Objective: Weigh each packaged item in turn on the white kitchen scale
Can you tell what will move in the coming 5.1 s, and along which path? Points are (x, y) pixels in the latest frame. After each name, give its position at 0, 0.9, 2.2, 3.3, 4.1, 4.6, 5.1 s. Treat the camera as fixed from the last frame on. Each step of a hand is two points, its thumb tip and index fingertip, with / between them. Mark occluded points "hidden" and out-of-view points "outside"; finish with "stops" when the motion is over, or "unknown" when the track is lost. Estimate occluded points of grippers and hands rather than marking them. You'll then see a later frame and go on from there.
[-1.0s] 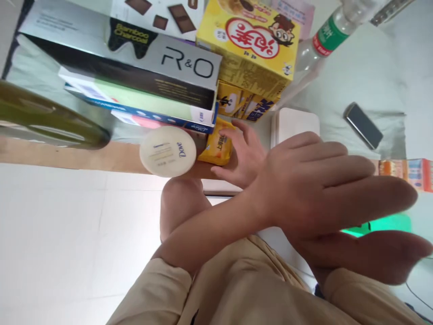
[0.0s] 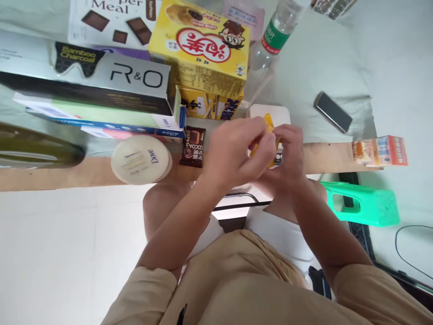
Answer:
yellow biscuit packet: (268, 135) (282, 122) (281, 121) (384, 144) (378, 142) stops
brown cocoa packet: (194, 146) (194, 146) (194, 146) (194, 146) (194, 146) (230, 137) (269, 127)
left hand: (272, 131)/(260, 150) (282, 133)/(276, 129) (252, 130)/(259, 137) (246, 131)/(251, 138) (278, 128)/(291, 142) unknown
right hand: (249, 163)/(266, 130) (273, 142)/(275, 126) (260, 143)/(264, 124) (376, 147)/(372, 156) (301, 157)/(302, 145) unknown

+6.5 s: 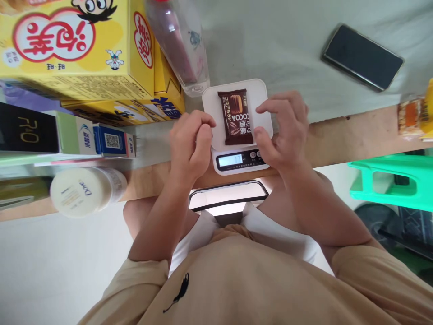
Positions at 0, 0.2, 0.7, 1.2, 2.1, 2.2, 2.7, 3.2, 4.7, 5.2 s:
brown cocoa packet: (236, 116) (234, 113) (258, 107) outside outside outside stops
yellow cream puff box with cartoon boy: (68, 43) (68, 43) (68, 43) (68, 43) (68, 43) (68, 43) (68, 43) (94, 52) hidden (180, 109)
left hand: (210, 122)/(217, 133) (230, 132)/(228, 118) (258, 146)/(266, 122) (255, 169)/(285, 131) (200, 173)/(238, 143) (180, 176)/(221, 143) (10, 180)/(66, 97) (20, 154)/(29, 59) unknown
right hand: (252, 129)/(250, 112) (239, 131)/(240, 110) (257, 122)/(262, 100) outside (390, 97)/(386, 93) (325, 118)/(321, 107) (154, 118)/(120, 57) (175, 103)/(132, 70) unknown

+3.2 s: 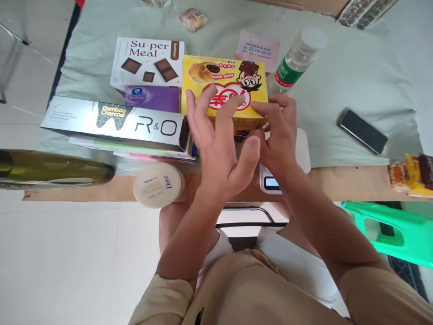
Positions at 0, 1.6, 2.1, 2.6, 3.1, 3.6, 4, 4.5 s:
yellow cream puff box with cartoon boy: (225, 92) (308, 80) (335, 140) (311, 144) (309, 144) (309, 144) (305, 144) (334, 162)
right hand: (260, 130)/(250, 108) (320, 163)/(328, 124) unknown

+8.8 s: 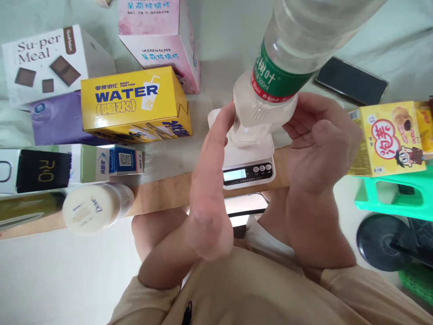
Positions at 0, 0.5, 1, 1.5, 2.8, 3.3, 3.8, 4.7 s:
clear bottle with green label: (267, 99) (267, 100) (267, 100) (267, 100) hidden hidden outside hidden
yellow WATER box: (133, 104) (133, 104) (133, 104) (133, 104) (133, 104) (133, 104) (133, 104) (146, 104)
right hand: (301, 127)/(293, 98) (357, 106)/(326, 104) (345, 101)/(320, 105) (308, 106)/(302, 103) unknown

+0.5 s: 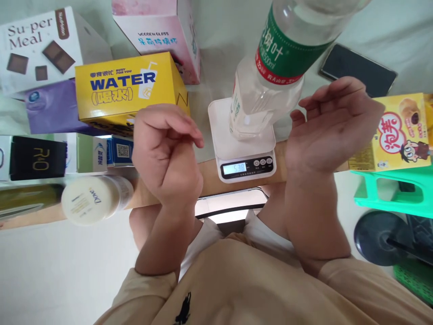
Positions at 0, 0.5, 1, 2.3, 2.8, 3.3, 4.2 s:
clear bottle with green label: (271, 83) (271, 83) (271, 83) hidden hidden outside hidden
yellow WATER box: (129, 90) (129, 90) (129, 90) (129, 90) (129, 90) (129, 90) (143, 94)
left hand: (195, 122)/(191, 134) (188, 117)/(209, 130) (206, 136)/(220, 115) (185, 161)/(219, 115) (194, 148)/(224, 116) (129, 135)/(169, 107) (129, 77)/(84, 42)
right hand: (365, 94)/(332, 92) (353, 89)/(325, 94) (313, 94)/(306, 91) unknown

